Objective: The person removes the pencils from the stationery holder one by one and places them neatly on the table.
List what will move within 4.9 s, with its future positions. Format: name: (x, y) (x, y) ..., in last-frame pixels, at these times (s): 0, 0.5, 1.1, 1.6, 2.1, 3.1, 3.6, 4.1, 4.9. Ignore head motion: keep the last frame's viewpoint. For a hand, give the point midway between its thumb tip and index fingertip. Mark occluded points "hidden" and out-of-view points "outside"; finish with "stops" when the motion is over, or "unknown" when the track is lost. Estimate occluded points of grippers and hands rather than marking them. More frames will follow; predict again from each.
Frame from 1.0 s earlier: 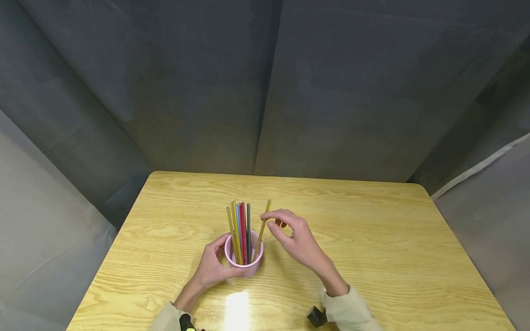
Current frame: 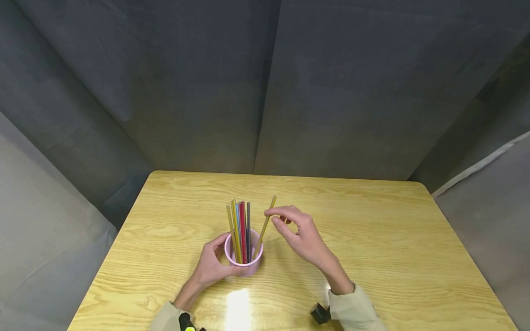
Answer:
yellow pencil: (265, 226) (270, 221) (273, 215) (283, 213) (282, 226) (274, 238) (273, 240) (272, 242) (272, 244)
right hand: (281, 215) (286, 211) (292, 204) (298, 201) (294, 207) (285, 217) unknown

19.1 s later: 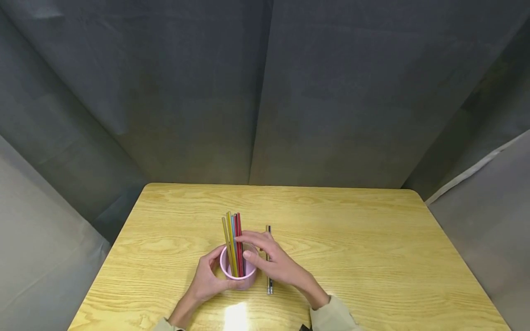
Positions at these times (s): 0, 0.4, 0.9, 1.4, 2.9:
red pencil: (240, 245) (241, 245) (243, 244) (246, 243) (258, 236)
right hand: (253, 244) (254, 241) (256, 241) (258, 239) (273, 227)

